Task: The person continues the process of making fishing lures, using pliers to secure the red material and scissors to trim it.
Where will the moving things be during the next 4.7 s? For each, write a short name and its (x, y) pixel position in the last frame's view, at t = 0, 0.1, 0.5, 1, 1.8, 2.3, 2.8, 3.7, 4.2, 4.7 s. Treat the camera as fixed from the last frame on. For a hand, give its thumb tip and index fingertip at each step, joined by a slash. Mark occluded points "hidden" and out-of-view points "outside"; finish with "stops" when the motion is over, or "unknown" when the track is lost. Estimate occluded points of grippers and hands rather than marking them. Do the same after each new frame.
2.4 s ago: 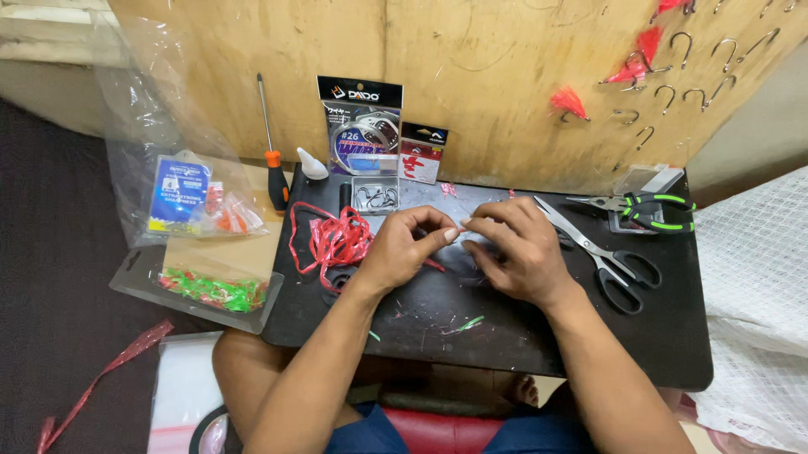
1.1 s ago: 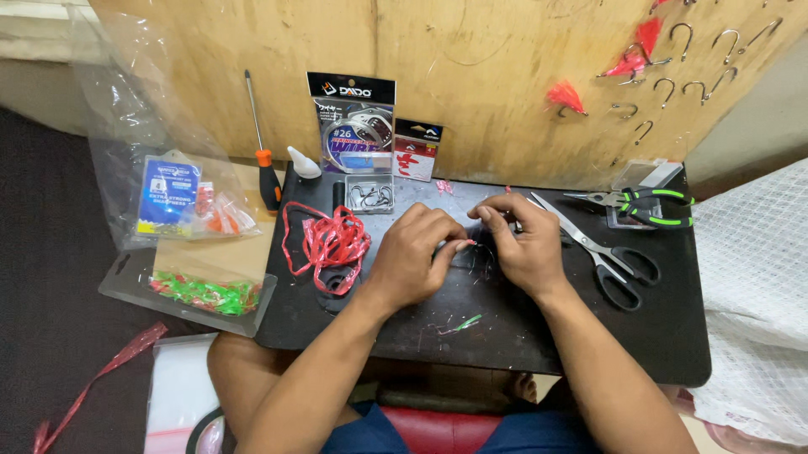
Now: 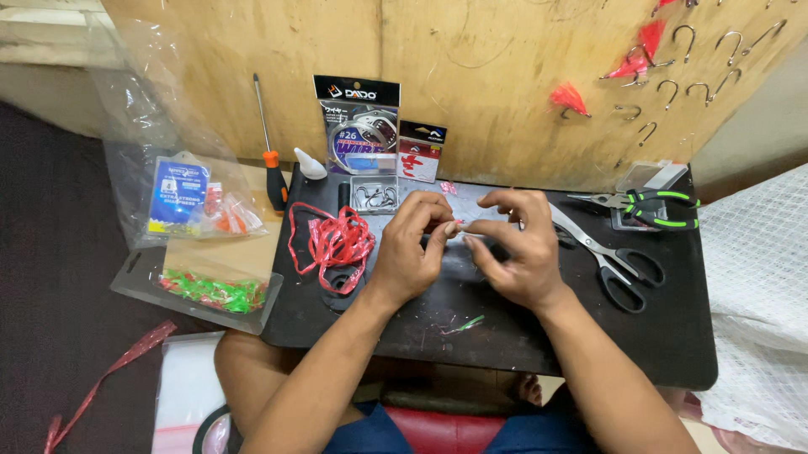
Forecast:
fishing hook lure with red tuft: (457, 226) (454, 223) (454, 218) (451, 217) (456, 221) (456, 226) (452, 221) (466, 233) (473, 243) (462, 238)
left hand: (453, 218)/(450, 223) (452, 218)/(447, 223) (449, 216)/(446, 219) (446, 216)/(443, 219) (450, 222)/(448, 223) (456, 233)/(455, 230) (450, 221)/(447, 221) (463, 232)/(458, 230) (469, 240)/(468, 242) (460, 237)/(456, 238)
right hand: (466, 234)/(468, 228) (460, 230)/(460, 224) (456, 223)/(457, 219) (459, 224)/(453, 201) (468, 221)/(457, 211) (463, 231)/(446, 208) (455, 227)/(453, 219) (474, 218)/(472, 220) (469, 223)/(466, 228) (465, 229)/(466, 231)

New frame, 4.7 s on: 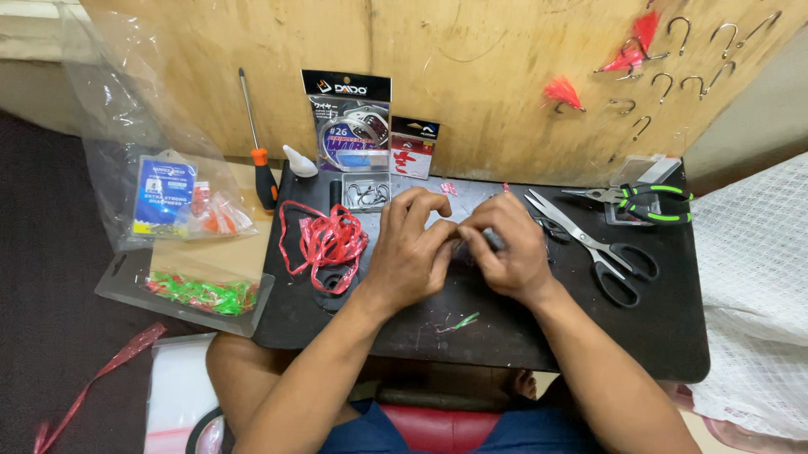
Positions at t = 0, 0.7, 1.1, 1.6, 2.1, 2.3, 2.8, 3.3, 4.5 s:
fishing hook lure with red tuft: (457, 236) (464, 236) (451, 220) (448, 221) (464, 238) (462, 234) (451, 222) (444, 217) (460, 233)
left hand: (455, 235)/(451, 235) (460, 234)/(460, 232) (444, 218)/(442, 219) (443, 216)/(441, 220) (458, 237)/(456, 237) (452, 229)/(454, 232) (441, 214)/(442, 219) (439, 215)/(438, 215) (454, 230)/(452, 231)
right hand: (460, 226)/(461, 229) (461, 224)/(456, 226) (451, 231)/(451, 224) (452, 225)/(454, 223) (460, 220)/(460, 223) (459, 223)/(453, 227) (476, 222)/(465, 205) (448, 225)/(451, 218) (457, 231)/(451, 230)

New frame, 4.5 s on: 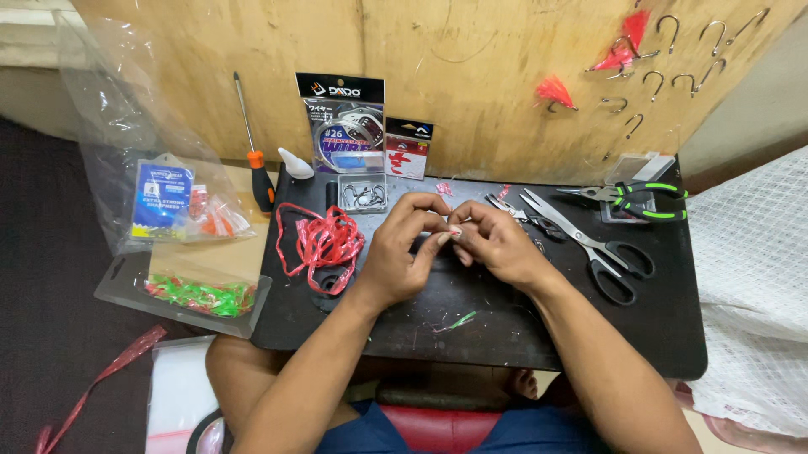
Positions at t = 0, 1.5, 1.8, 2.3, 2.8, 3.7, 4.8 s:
fishing hook lure with red tuft: (454, 233) (440, 217) (453, 229) (450, 233) (445, 223) (456, 231) (446, 224)
left hand: (448, 230)/(445, 231) (434, 213)/(433, 215) (448, 228)/(447, 230) (443, 225)/(446, 224) (437, 216)/(436, 218) (448, 224)/(444, 226) (433, 218)/(434, 219)
right hand: (452, 231)/(446, 230) (443, 224)/(444, 223) (464, 219)/(465, 220) (451, 224)/(446, 226) (445, 228)/(447, 227) (463, 214)/(460, 214) (456, 224)/(456, 225)

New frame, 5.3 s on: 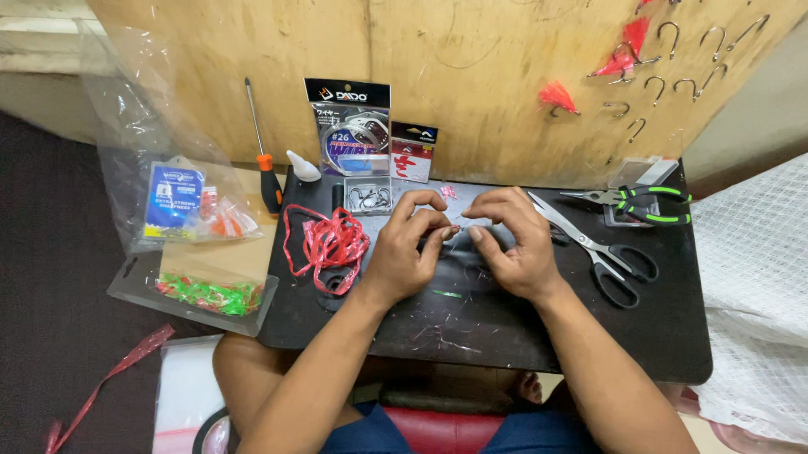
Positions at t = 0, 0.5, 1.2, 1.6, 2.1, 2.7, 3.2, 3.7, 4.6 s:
fishing hook lure with red tuft: (454, 230) (453, 232) (455, 216) (453, 212) (456, 210) (462, 197) (468, 197) (460, 205) (457, 208)
left hand: (446, 223)/(447, 226) (446, 227)/(447, 231) (432, 215)/(430, 203) (463, 232)/(444, 229) (453, 227)/(443, 213) (461, 235)/(463, 231) (470, 253)/(459, 256) (457, 226)/(464, 224) (458, 224)/(460, 221)
right hand: (469, 226)/(464, 212) (459, 230)/(459, 228) (466, 219)/(466, 218) (466, 218)/(466, 215) (468, 216)/(468, 214) (479, 205)/(477, 205) (480, 203)/(479, 201) (470, 211)/(469, 209) (467, 214)/(465, 213)

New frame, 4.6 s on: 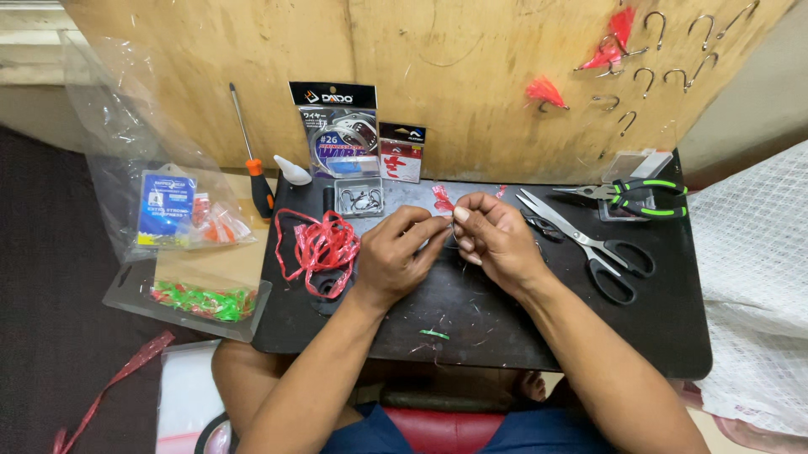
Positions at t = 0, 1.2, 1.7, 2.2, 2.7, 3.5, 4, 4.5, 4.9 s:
left hand: (446, 224)/(448, 221) (440, 222)/(437, 224) (440, 222)/(436, 223) (438, 215)/(437, 216) (438, 215)/(416, 204) (436, 210)/(430, 188) (432, 211)/(431, 210) (433, 218)/(432, 221) (447, 235)/(437, 192)
right hand: (457, 213)/(455, 212) (450, 216)/(451, 212) (450, 216)/(452, 212) (448, 216)/(451, 213) (449, 214)/(450, 213) (444, 219)/(445, 220) (443, 222)/(444, 219) (451, 223)/(450, 219) (453, 225)/(453, 221)

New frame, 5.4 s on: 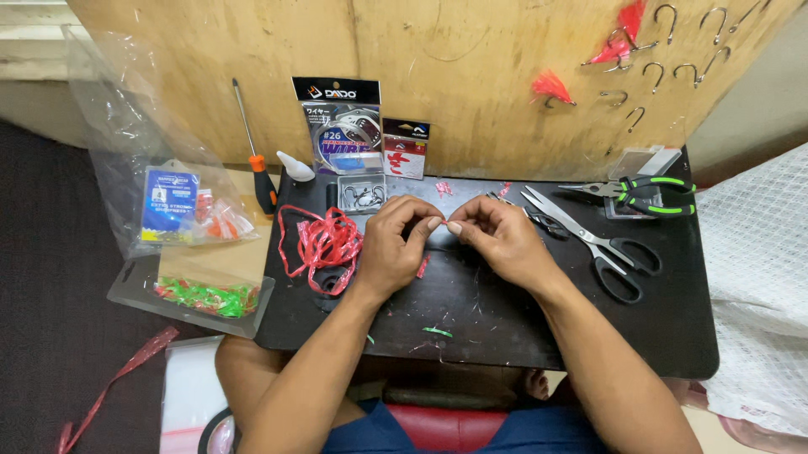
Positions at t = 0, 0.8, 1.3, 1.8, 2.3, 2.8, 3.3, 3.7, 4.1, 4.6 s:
fishing hook lure with red tuft: (444, 223) (440, 219) (439, 215) (437, 214) (434, 208) (417, 197) (424, 199) (438, 199) (445, 212) (448, 217)
small black-handled pliers: (533, 219) (533, 219) (533, 219) (533, 219) (533, 219) (533, 219) (510, 227) (496, 207) (473, 225) (475, 225)
left hand: (439, 216)/(441, 219) (434, 209)/(436, 214) (429, 206)/(434, 209) (434, 213)/(422, 177) (440, 218)/(441, 208) (421, 203)/(426, 197) (427, 210)/(430, 204) (433, 217)/(428, 181) (439, 229)/(436, 183) (442, 234)/(441, 186)
right hand: (452, 229)/(452, 222) (461, 228)/(472, 237) (466, 222)/(478, 230) (455, 229)/(451, 222) (442, 218)/(437, 219) (541, 178)/(540, 168) (525, 246)/(536, 217) (508, 220)/(495, 204) (501, 234)/(484, 211) (497, 239)/(480, 214)

